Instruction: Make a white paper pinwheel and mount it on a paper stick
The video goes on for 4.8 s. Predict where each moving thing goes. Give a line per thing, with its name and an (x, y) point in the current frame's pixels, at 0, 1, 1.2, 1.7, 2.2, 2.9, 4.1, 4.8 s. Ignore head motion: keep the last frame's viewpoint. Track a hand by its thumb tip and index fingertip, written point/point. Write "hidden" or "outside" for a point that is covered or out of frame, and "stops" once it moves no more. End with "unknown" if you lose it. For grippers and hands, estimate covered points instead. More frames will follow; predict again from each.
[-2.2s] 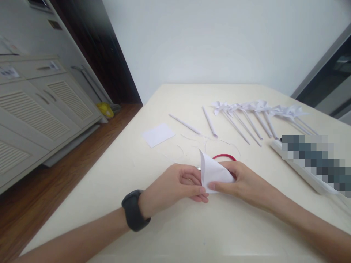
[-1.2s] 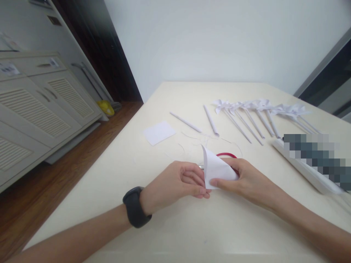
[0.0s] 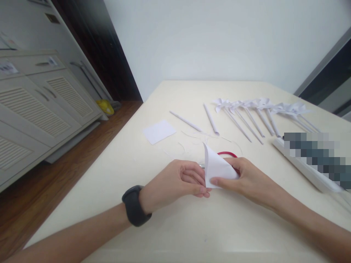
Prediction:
folded white paper: (217, 169) (218, 170) (218, 169) (220, 175) (225, 181) (226, 187) (214, 167) (214, 162)
left hand: (211, 191)/(209, 184) (208, 180)/(204, 166) (206, 180)/(203, 166) (209, 187)/(205, 173) (212, 192)/(209, 184) (211, 201)/(215, 193) (204, 181)/(203, 171) (204, 175)/(202, 167)
right hand: (216, 180)/(212, 181) (225, 166)/(234, 173) (227, 162)/(229, 170) (224, 164)/(228, 171) (223, 167)/(231, 174) (221, 160)/(225, 166) (222, 169)/(229, 179) (225, 167)/(230, 184)

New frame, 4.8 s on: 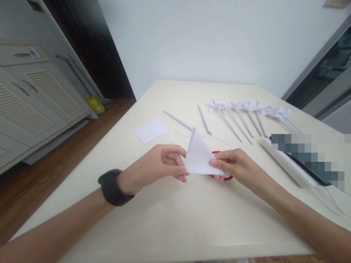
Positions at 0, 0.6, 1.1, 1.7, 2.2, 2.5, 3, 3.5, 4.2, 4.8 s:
folded white paper: (201, 158) (198, 153) (199, 159) (207, 161) (208, 167) (202, 170) (198, 162) (199, 166) (195, 169) (196, 162)
left hand: (191, 170)/(189, 162) (189, 165)/(185, 159) (189, 171)/(187, 165) (191, 166)/(193, 163) (192, 167)/(189, 168) (189, 156)/(187, 160) (201, 181)/(209, 163) (195, 166)/(199, 166) (190, 163)/(191, 163) (194, 177)/(206, 161)
right hand: (212, 162)/(217, 178) (217, 161)/(223, 179) (220, 166)/(223, 177) (210, 162)/(226, 167) (210, 165)/(211, 172) (204, 178)/(212, 192) (199, 171)/(212, 191) (200, 175)/(210, 197) (205, 171)/(220, 189) (210, 166)/(232, 182)

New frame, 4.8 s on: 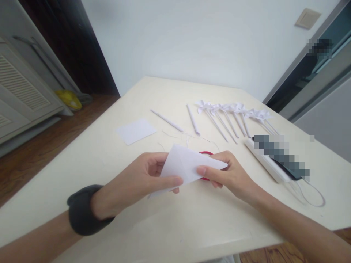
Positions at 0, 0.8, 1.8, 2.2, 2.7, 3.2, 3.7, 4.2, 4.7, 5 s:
folded white paper: (184, 167) (180, 161) (179, 160) (174, 163) (178, 162) (191, 153) (199, 145) (182, 142) (175, 147) (173, 148)
left hand: (181, 182)/(194, 166) (174, 179)/(185, 168) (182, 176)/(188, 162) (178, 178)/(186, 159) (180, 177)/(187, 156) (176, 173)/(173, 162) (180, 169)/(179, 160) (168, 153)/(167, 156) (171, 158)/(174, 162) (174, 159)/(177, 165)
right hand: (198, 171)/(219, 186) (186, 176)/(180, 171) (194, 174)/(196, 178) (182, 175)/(188, 179) (185, 175)/(187, 175) (196, 165)/(207, 173) (204, 155)/(212, 169) (201, 153)/(209, 161) (196, 160)/(201, 167) (193, 161)/(198, 169)

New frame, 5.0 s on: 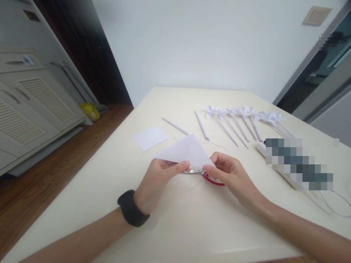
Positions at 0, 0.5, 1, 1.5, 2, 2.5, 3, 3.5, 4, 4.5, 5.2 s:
folded white paper: (188, 153) (184, 150) (184, 150) (178, 151) (173, 151) (170, 147) (162, 142) (152, 139) (147, 141) (155, 149) (155, 150)
red-handled scissors: (206, 173) (206, 173) (206, 173) (206, 173) (206, 173) (206, 169) (210, 168) (220, 165) (212, 182) (208, 186) (208, 186)
left hand: (189, 163)/(191, 169) (185, 161)/(185, 171) (186, 161)/(187, 171) (192, 167)/(192, 179) (195, 173)/(197, 180) (191, 168)/(192, 178) (188, 163)/(188, 172) (184, 160)/(185, 168) (182, 158)/(183, 175) (187, 165)/(183, 183) (188, 167)/(185, 184)
right hand: (207, 165)/(212, 172) (208, 162)/(213, 170) (211, 162)/(214, 171) (202, 170)/(206, 176) (199, 173)/(200, 182) (217, 172)/(206, 166) (216, 171)/(211, 169) (221, 164)/(220, 181) (217, 178)/(215, 203) (207, 189)/(208, 207) (207, 186)/(208, 209)

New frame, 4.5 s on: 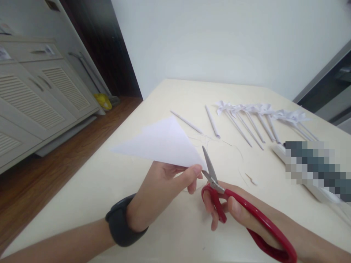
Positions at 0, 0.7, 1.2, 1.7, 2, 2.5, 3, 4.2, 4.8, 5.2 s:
folded white paper: (165, 145) (165, 146) (165, 145) (164, 147) (164, 147) (164, 147) (165, 149) (164, 154) stops
left hand: (200, 166)/(195, 186) (201, 168)/(196, 187) (201, 168)/(198, 184) (202, 169)/(197, 186) (201, 170)/(195, 189) (201, 168)/(195, 188) (199, 169)/(197, 183) (197, 169)/(190, 192) (193, 166)/(187, 190) (193, 167)/(187, 191)
right hand: (226, 199)/(223, 218) (225, 195)/(223, 220) (229, 199)/(221, 220) (226, 197)/(220, 220) (223, 199)/(214, 220) (222, 199)/(217, 221) (216, 202)/(223, 220) (215, 203)/(230, 224) (219, 198)/(233, 222) (219, 197)/(232, 220)

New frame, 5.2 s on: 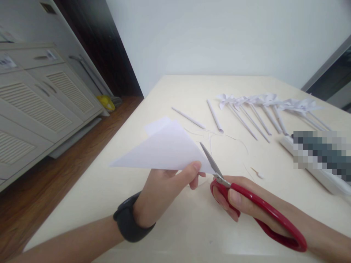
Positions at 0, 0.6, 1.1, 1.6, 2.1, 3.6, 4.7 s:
folded white paper: (166, 153) (167, 154) (167, 155) (168, 158) (168, 160) (170, 160) (177, 164)
right hand: (224, 193)/(238, 214) (224, 197)/(237, 218) (222, 197)/(233, 219) (221, 199)/(239, 219) (222, 197)/(239, 215) (223, 199)/(241, 224) (220, 196)/(243, 228)

